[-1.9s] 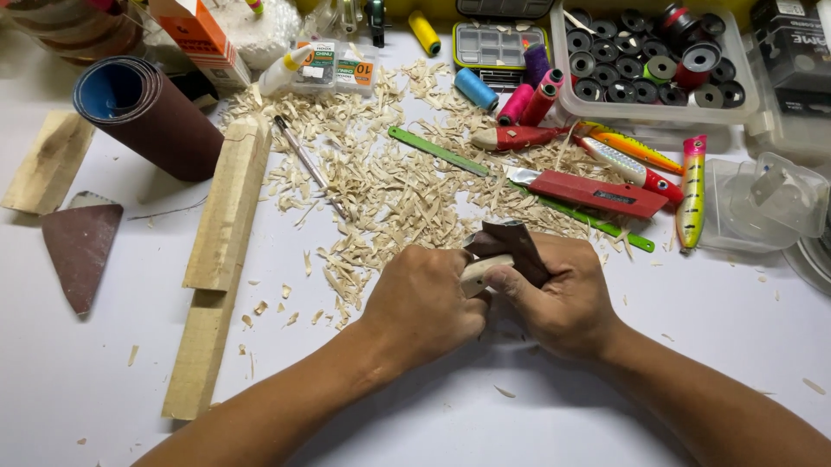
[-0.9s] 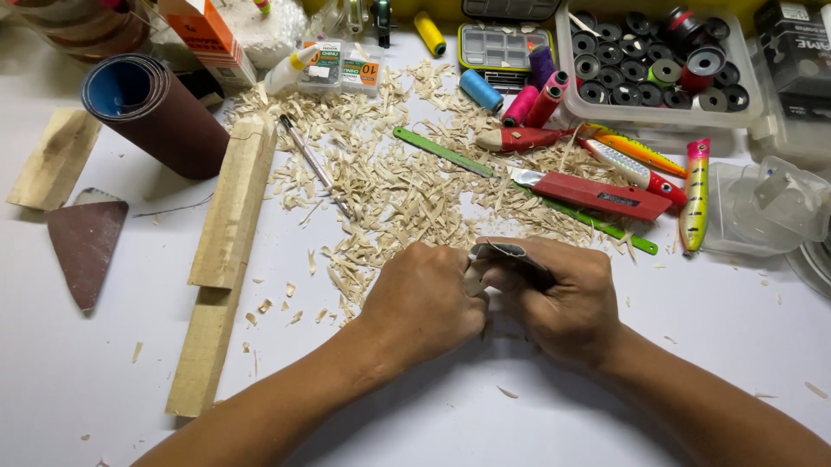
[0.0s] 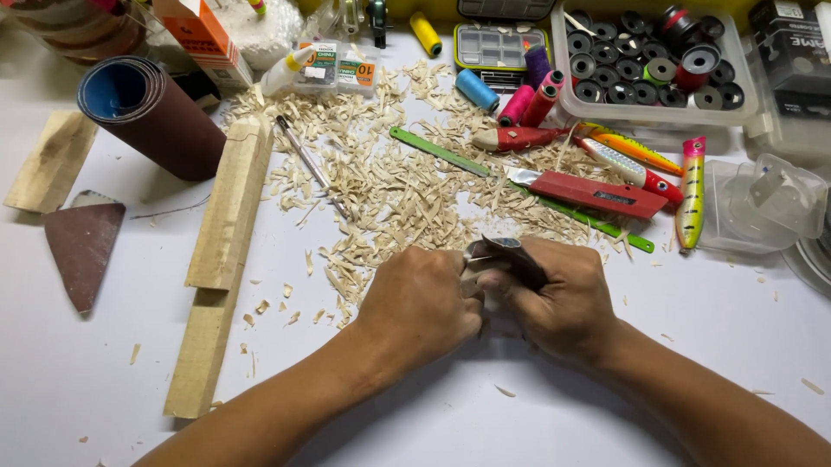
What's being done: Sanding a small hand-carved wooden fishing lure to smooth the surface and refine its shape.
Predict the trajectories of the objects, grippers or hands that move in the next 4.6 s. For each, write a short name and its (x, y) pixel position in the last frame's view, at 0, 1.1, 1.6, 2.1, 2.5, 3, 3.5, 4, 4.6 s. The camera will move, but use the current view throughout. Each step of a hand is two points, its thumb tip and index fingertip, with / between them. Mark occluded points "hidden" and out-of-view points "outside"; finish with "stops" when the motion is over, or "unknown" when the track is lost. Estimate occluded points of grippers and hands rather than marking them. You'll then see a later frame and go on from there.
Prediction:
pale carved wooden lure blank: (471, 278) (468, 268) (465, 277) (461, 277) (459, 271) (457, 267) (453, 268) (454, 263) (468, 265)
folded maroon sandpaper piece: (514, 259) (511, 249) (493, 264) (486, 264) (496, 260) (505, 258) (495, 261) (506, 263) (497, 251)
left hand: (481, 283)/(451, 296) (461, 275)/(452, 271) (453, 291)/(432, 278) (438, 272)/(431, 265) (439, 280)/(434, 269) (447, 288)/(441, 284) (436, 283)/(434, 288) (430, 282)/(441, 284) (450, 269)/(442, 269)
right hand: (479, 263)/(500, 285) (478, 254)/(488, 264) (472, 289)/(467, 265) (460, 289)/(460, 251) (465, 279)/(466, 243) (467, 274)/(472, 241) (468, 274)/(466, 244) (486, 261)/(486, 245) (460, 271)/(466, 245)

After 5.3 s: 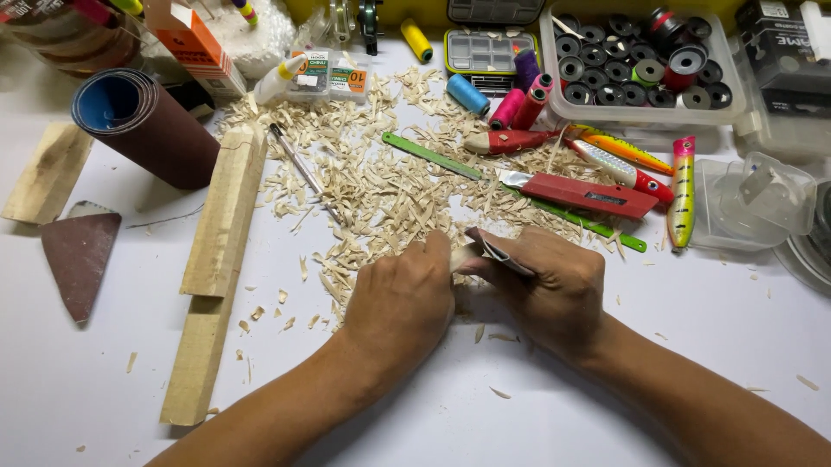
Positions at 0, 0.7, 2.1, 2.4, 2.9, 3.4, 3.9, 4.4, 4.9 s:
pale carved wooden lure blank: (458, 259) (470, 284) (463, 275) (462, 271) (456, 260) (447, 252) (447, 254) (470, 277) (473, 270)
folded maroon sandpaper piece: (500, 253) (484, 264) (483, 255) (487, 257) (498, 258) (503, 236) (492, 231) (488, 240) (487, 231)
left hand: (446, 259)/(433, 269) (459, 266)/(442, 289) (442, 243)/(433, 268) (438, 250)/(429, 271) (430, 255)/(427, 266) (467, 268)/(442, 276) (484, 269)/(476, 260) (495, 279)/(465, 269) (490, 268)/(451, 273)
right hand: (474, 259)/(473, 241) (446, 299)/(449, 244) (454, 283)/(458, 236) (455, 278)/(468, 266) (476, 255)/(478, 256) (474, 257)/(513, 202) (506, 256)/(481, 229) (487, 284)/(479, 246) (494, 274)/(494, 239)

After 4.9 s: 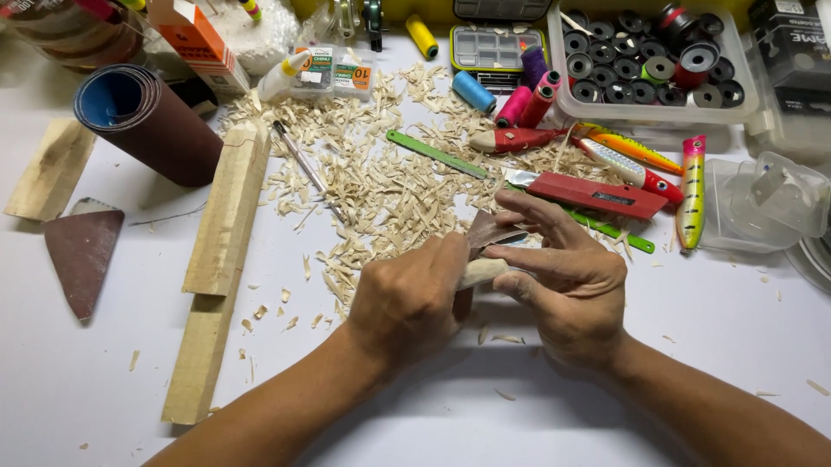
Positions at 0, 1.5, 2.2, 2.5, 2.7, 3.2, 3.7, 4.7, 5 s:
pale carved wooden lure blank: (476, 272) (507, 240) (549, 293) (550, 273) (553, 270) (521, 243) (515, 252) (520, 261) (521, 260)
folded maroon sandpaper piece: (491, 233) (438, 198) (473, 227) (482, 225) (472, 226) (444, 204) (465, 216) (482, 244) (476, 244)
left hand: (494, 271)/(454, 275) (417, 212)/(413, 183) (439, 262)/(472, 189) (499, 272)/(477, 187) (483, 256)/(460, 181) (447, 225)/(442, 189) (463, 240)/(470, 198) (462, 263)/(491, 237) (463, 249)/(477, 238)
right hand: (498, 277)/(498, 241) (577, 204)/(549, 212) (549, 216)/(538, 249) (511, 230)/(535, 223) (510, 234)/(533, 225) (494, 250)/(517, 184) (499, 254)/(499, 231) (504, 259)/(492, 224) (494, 249)/(482, 226)

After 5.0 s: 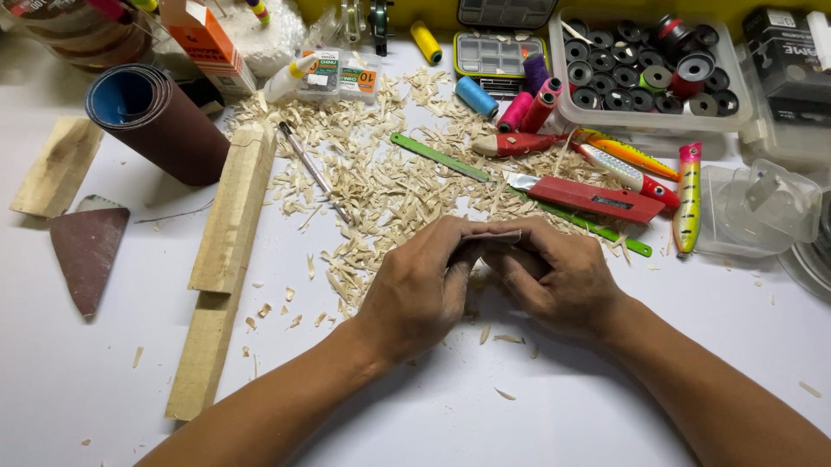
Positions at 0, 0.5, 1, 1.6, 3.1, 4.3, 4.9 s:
pale carved wooden lure blank: (523, 261) (511, 250) (513, 245) (508, 259) (505, 242) (489, 240) (489, 238)
folded maroon sandpaper piece: (480, 244) (478, 227) (469, 214) (483, 234) (454, 210) (462, 214) (462, 212)
left hand: (468, 249)/(481, 238) (465, 234)/(477, 228) (448, 221)/(471, 230) (494, 258)/(504, 224) (447, 228)/(464, 213) (440, 236)/(461, 234) (436, 236)/(461, 235)
right hand: (497, 250)/(485, 227) (485, 235)/(478, 222) (497, 240)/(492, 188) (495, 263)/(480, 237) (492, 245)/(501, 214) (487, 243)/(491, 239) (488, 243)/(492, 240)

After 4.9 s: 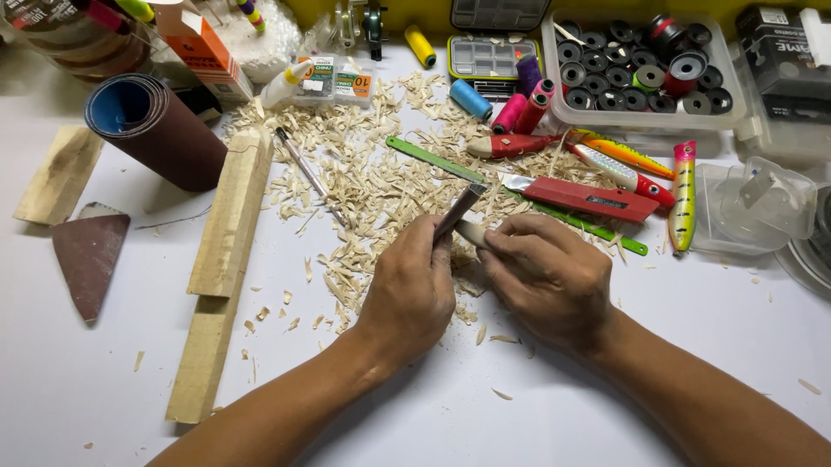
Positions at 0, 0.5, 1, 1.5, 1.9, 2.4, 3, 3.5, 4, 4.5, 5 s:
pale carved wooden lure blank: (483, 239) (488, 230) (491, 229) (493, 224) (488, 231) (491, 224) (500, 237) (485, 237) (492, 230) (479, 237) (483, 233)
left hand: (430, 237)/(456, 236) (430, 236)/(457, 234) (430, 236)/(455, 233) (432, 238)/(456, 234) (437, 229)/(465, 198) (438, 232)/(467, 198) (437, 233)/(463, 205) (439, 239)/(463, 210) (441, 236)/(463, 210) (440, 235)/(464, 206) (438, 235)/(467, 200)
right hand: (482, 244)/(486, 240) (487, 234)/(497, 231) (489, 233)/(497, 229) (490, 226)/(498, 225) (489, 234)/(495, 231) (491, 225)/(497, 220) (491, 227)/(494, 226) (488, 239)/(488, 237) (492, 228)/(493, 228) (484, 239)/(483, 238) (488, 237)/(486, 235)

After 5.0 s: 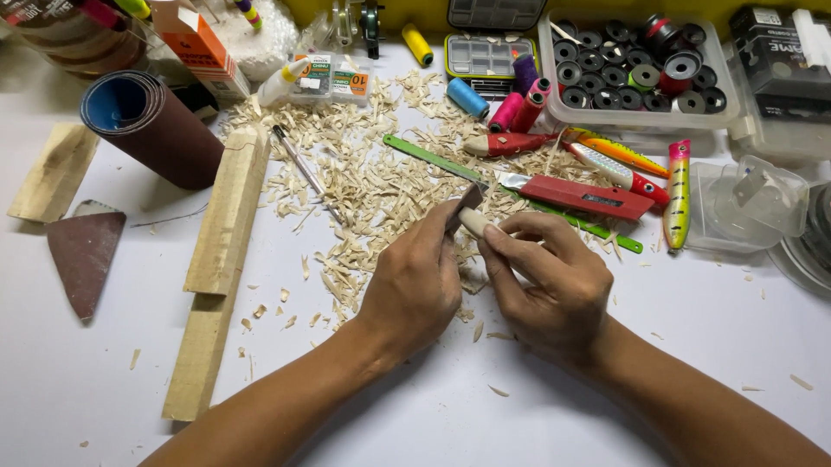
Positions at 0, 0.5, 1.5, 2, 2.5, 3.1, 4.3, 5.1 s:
pale carved wooden lure blank: (482, 228) (486, 226) (507, 245) (497, 238) stops
folded maroon sandpaper piece: (464, 209) (465, 208) (459, 207) (461, 218) (450, 216) stops
left hand: (437, 230)/(466, 196) (439, 236)/(467, 195) (435, 231)/(463, 203) (479, 233)/(471, 234) (463, 222)/(466, 232) (464, 230)/(459, 249) (473, 228)/(460, 249) (465, 232)/(455, 249)
right hand: (486, 232)/(485, 230) (491, 229)/(489, 227) (486, 235)/(489, 231) (508, 207)/(500, 217) (478, 234)/(494, 210) (478, 242)/(484, 219) stops

